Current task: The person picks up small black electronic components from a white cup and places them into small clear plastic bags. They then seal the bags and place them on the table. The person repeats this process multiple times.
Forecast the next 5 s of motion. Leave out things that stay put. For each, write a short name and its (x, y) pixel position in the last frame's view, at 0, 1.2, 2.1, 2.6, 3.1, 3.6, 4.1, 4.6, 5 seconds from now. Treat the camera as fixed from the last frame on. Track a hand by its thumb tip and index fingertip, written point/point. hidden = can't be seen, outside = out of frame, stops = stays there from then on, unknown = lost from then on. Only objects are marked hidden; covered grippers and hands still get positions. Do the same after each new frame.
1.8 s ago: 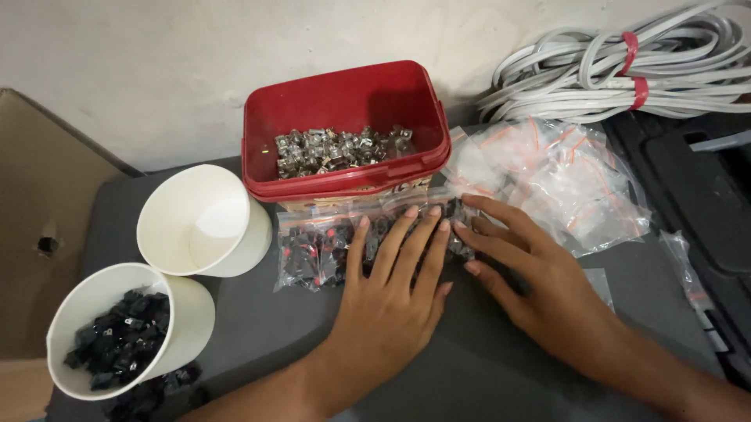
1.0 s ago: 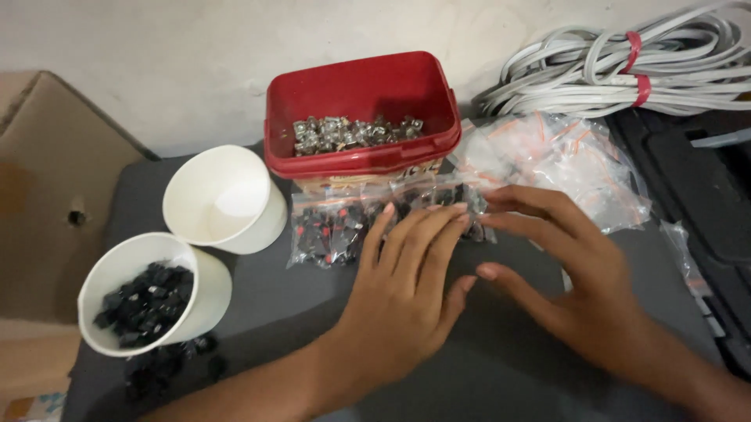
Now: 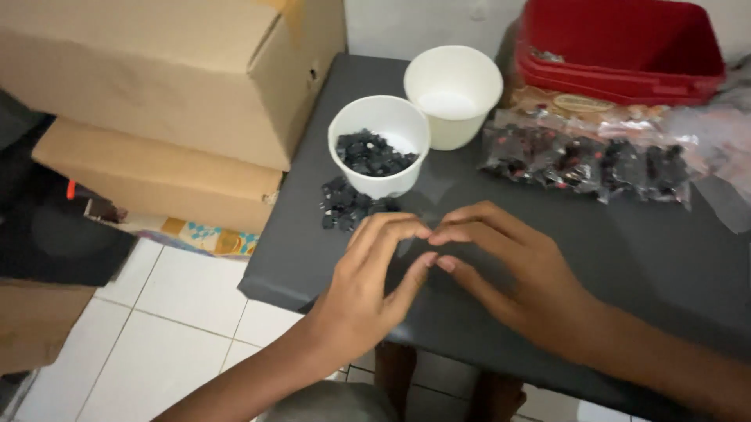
bunch of small black components: (366, 209) (366, 209) (369, 214) (374, 215) (387, 229) (530, 260) (584, 277) (592, 282) (590, 280)
left hand: (428, 255)/(427, 234) (373, 237)/(380, 226) (373, 228)/(378, 208) (377, 226)/(373, 221) (380, 222)/(383, 225) (524, 264)/(522, 266) (572, 276)/(568, 270) (585, 277)/(581, 270) (587, 283)/(586, 266)
right hand: (445, 264)/(430, 243) (401, 253)/(390, 228) (404, 234)/(393, 216) (408, 237)/(395, 224) (407, 246)/(397, 236) (546, 280)/(542, 279) (593, 292)/(596, 287) (596, 292)/(600, 283) (595, 297)/(607, 284)

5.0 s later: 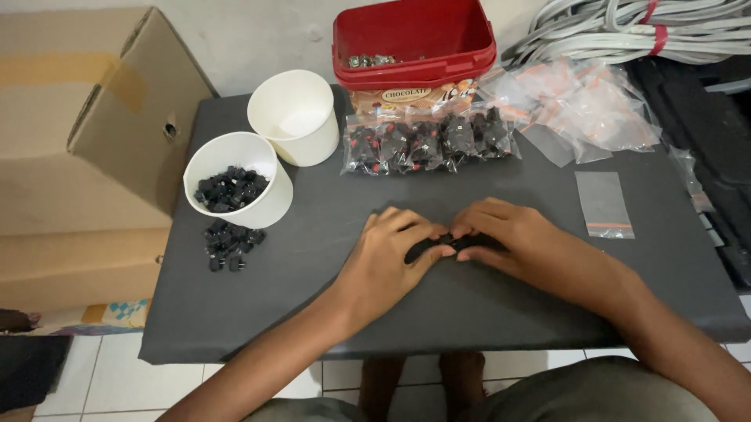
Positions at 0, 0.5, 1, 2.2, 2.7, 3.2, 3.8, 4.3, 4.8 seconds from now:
bunch of small black components: (451, 243) (452, 242) hidden (425, 252) (438, 247) (452, 242) (453, 243) (452, 245) (445, 243)
left hand: (446, 247)/(445, 231) (448, 250)/(442, 233) (365, 263)/(353, 233) (249, 272)/(241, 271) (351, 267)/(352, 255) (439, 249)/(444, 228) (449, 259)/(448, 235) (444, 258)/(448, 233) (441, 257)/(438, 228)
right hand: (457, 256)/(464, 242) (451, 261)/(457, 238) (395, 273)/(377, 223) (293, 250)/(255, 246) (388, 248)/(368, 249) (454, 235)/(448, 230) (455, 251)/(451, 231) (463, 265)/(446, 243) (461, 262)/(445, 235)

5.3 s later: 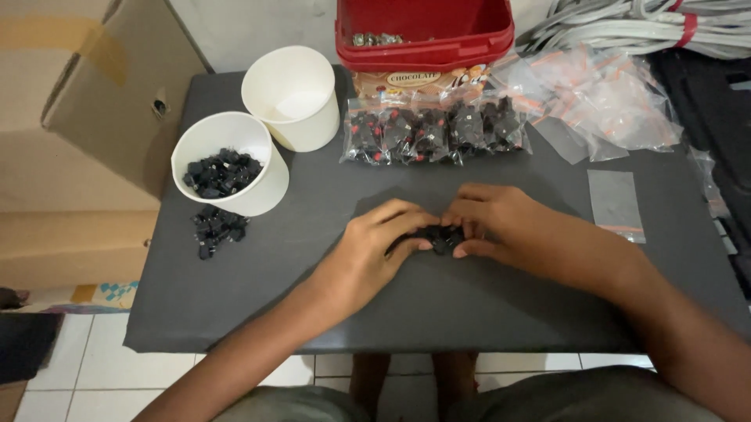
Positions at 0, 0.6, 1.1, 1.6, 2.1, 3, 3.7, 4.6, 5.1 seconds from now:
left hand: (429, 241)/(437, 222) (428, 254)/(427, 228) (236, 268)/(221, 259) (215, 271)/(208, 262) (240, 279)/(253, 270) (419, 244)/(419, 249) (382, 252)/(420, 236) (220, 269)/(203, 263) (225, 308)/(247, 273)
right hand: (454, 253)/(444, 235) (453, 253)/(443, 220) (271, 262)/(257, 244) (259, 252)/(228, 244) (313, 259)/(277, 260) (455, 229)/(445, 225) (460, 218)/(440, 216) (264, 255)/(212, 245) (294, 268)/(264, 255)

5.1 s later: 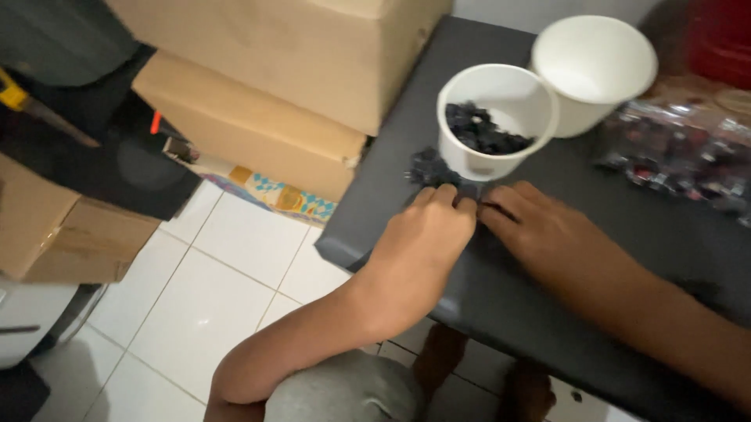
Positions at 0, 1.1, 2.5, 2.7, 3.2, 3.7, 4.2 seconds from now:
bunch of small black components: (697, 291) (669, 300) (675, 303) (673, 301) (674, 303) hidden hidden
left hand: (414, 253)/(456, 232) (653, 288)/(655, 284) (684, 325)/(689, 275) (679, 322)/(684, 273) (668, 325)/(681, 276) (535, 289)/(517, 279) (395, 210)/(419, 168)
right hand: (500, 247)/(477, 222) (744, 318)/(670, 269) (728, 298)/(703, 297) (722, 289)/(696, 280) (717, 295)/(693, 277) (561, 278)/(550, 257) (464, 214)/(426, 176)

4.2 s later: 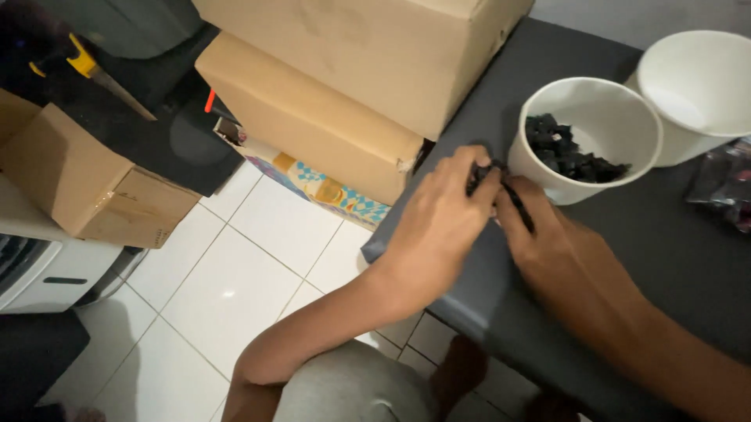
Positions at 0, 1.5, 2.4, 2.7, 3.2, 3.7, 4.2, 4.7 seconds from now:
left hand: (455, 216)/(491, 175) (460, 218)/(482, 214) (692, 299)/(717, 303) outside outside outside outside outside
right hand: (531, 231)/(495, 184) (525, 237)/(502, 202) outside outside outside outside outside outside

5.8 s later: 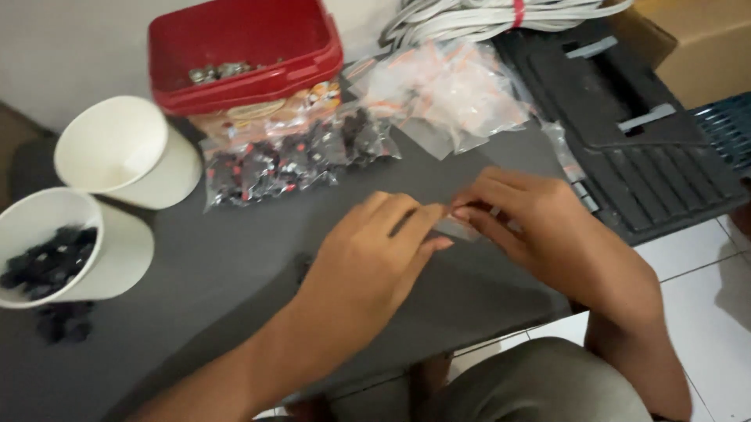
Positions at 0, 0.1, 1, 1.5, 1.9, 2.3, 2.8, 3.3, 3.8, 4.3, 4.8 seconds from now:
small clear zip bag: (460, 226) (449, 232) (267, 298) (288, 282) (278, 286) (282, 286) (289, 278) (288, 279) (291, 279) (285, 279) (279, 270)
left hand: (448, 243)/(441, 217) (433, 245)/(421, 221) (258, 272)/(251, 260) (322, 312)/(267, 243) (302, 297)/(280, 257) (301, 286)/(285, 251) (305, 283)/(286, 251) (302, 277)/(286, 253) (318, 287)/(292, 242) (312, 318)/(283, 242) (296, 294)/(282, 246)
right hand: (463, 219)/(457, 217) (445, 226)/(435, 220) (287, 282)/(285, 275) (291, 272)/(318, 278) (291, 272)/(318, 283) (304, 268)/(327, 271) (316, 301)/(304, 269) (310, 312)/(286, 277) (316, 306)/(280, 262) (314, 275)/(308, 264) (306, 254)/(298, 248)

